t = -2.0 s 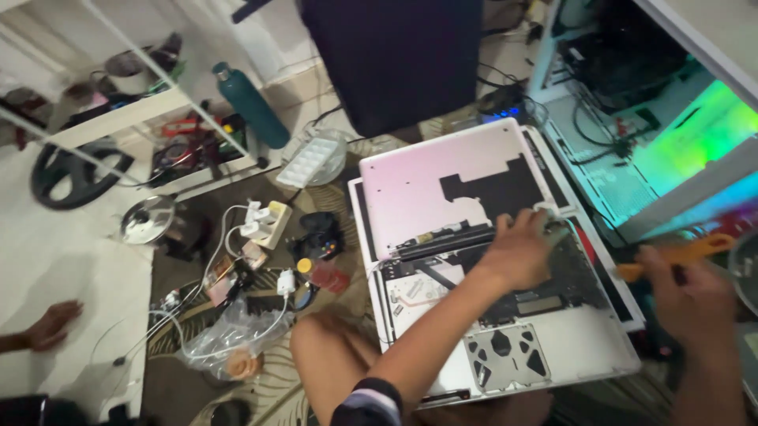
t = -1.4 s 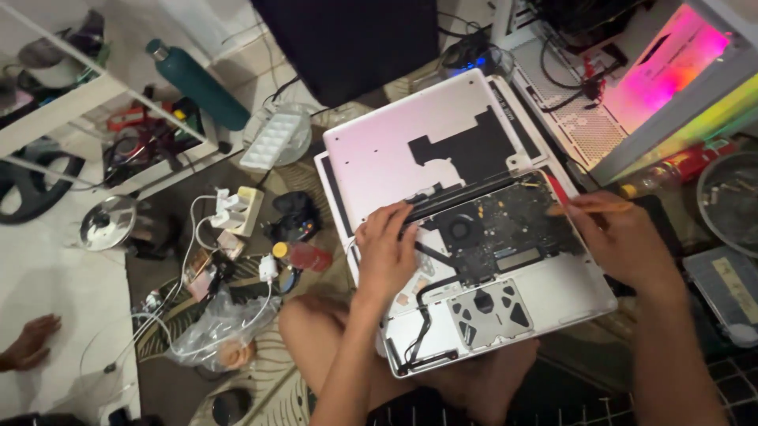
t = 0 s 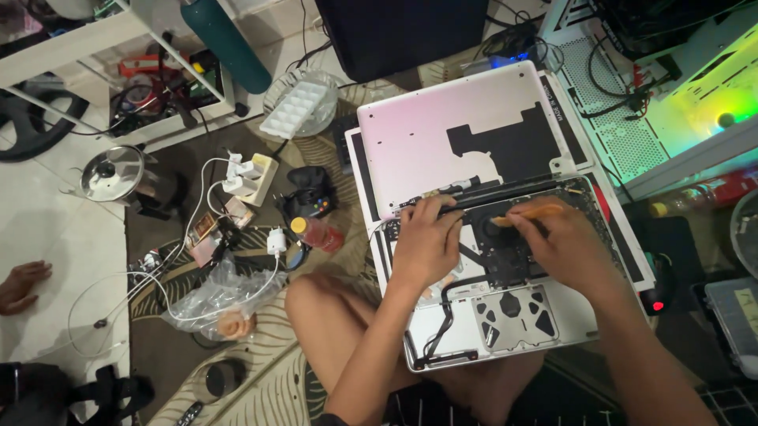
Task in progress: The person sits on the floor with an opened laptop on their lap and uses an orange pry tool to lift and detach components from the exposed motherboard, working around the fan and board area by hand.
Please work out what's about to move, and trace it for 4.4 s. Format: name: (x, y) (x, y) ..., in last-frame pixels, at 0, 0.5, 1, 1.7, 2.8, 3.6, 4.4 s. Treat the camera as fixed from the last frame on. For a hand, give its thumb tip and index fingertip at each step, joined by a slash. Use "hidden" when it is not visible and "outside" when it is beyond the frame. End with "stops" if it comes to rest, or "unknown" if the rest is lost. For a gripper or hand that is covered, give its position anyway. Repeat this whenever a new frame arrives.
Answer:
orange-handled brush: (531, 214) (585, 219) (603, 218) (600, 217) (602, 218) (532, 210) (543, 195)
left hand: (459, 225)/(462, 217) (463, 226)/(458, 206) (526, 249)/(507, 223) (502, 271)/(508, 229) (485, 245)/(488, 225) (461, 207)/(450, 190) (451, 203)/(442, 180)
right hand: (514, 222)/(512, 218) (569, 223)/(565, 205) (589, 218)/(585, 203) (588, 217)/(583, 202) (592, 222)/(584, 207) (517, 218)/(529, 231) (531, 205)/(536, 222)

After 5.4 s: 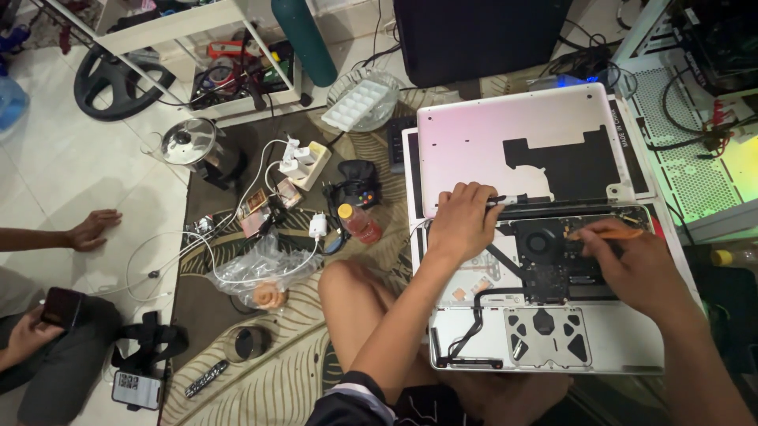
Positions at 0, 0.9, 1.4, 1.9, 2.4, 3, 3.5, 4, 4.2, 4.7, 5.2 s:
orange-handled brush: (606, 234) (584, 236) (592, 249) (606, 270) (673, 266) (658, 262) (622, 265) (610, 261) (619, 266) (611, 259) (633, 247)
left hand: (498, 206)/(492, 197) (499, 208)/(496, 193) (502, 209)/(498, 196) (509, 212)/(502, 212) (571, 273)/(572, 260) (545, 270)/(564, 262) (544, 256)/(553, 249) (518, 226)/(521, 217) (520, 226)/(521, 219) (523, 236)/(525, 223) (521, 236)/(526, 226)
right hand: (593, 239)/(583, 237) (566, 240)/(560, 255) (571, 254)/(564, 242) (587, 273)/(589, 253) (650, 259)/(652, 240) (634, 256)/(637, 239) (597, 260)/(597, 245) (585, 266)/(575, 257) (596, 272)/(580, 271) (592, 258)/(590, 246) (614, 245)/(609, 238)

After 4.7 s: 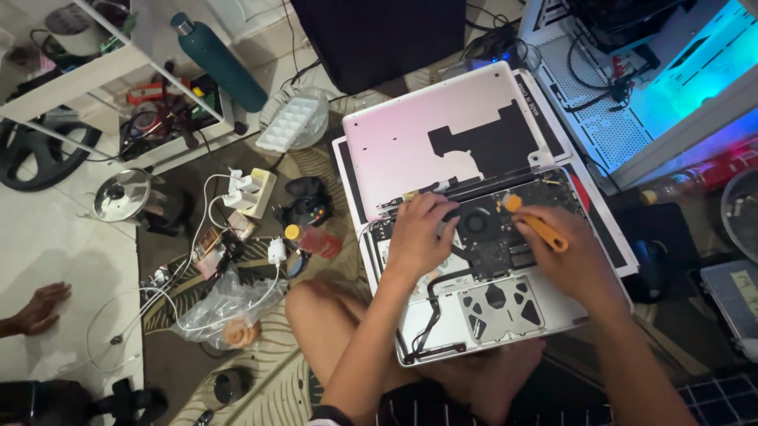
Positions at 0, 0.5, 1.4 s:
orange-handled brush: (537, 225) (553, 210) (600, 197)
left hand: (458, 220)/(458, 208) (456, 221)/(459, 209) (474, 234)/(468, 220)
right hand: (520, 228)/(517, 216) (537, 212)/(532, 206) (582, 197)/(573, 196)

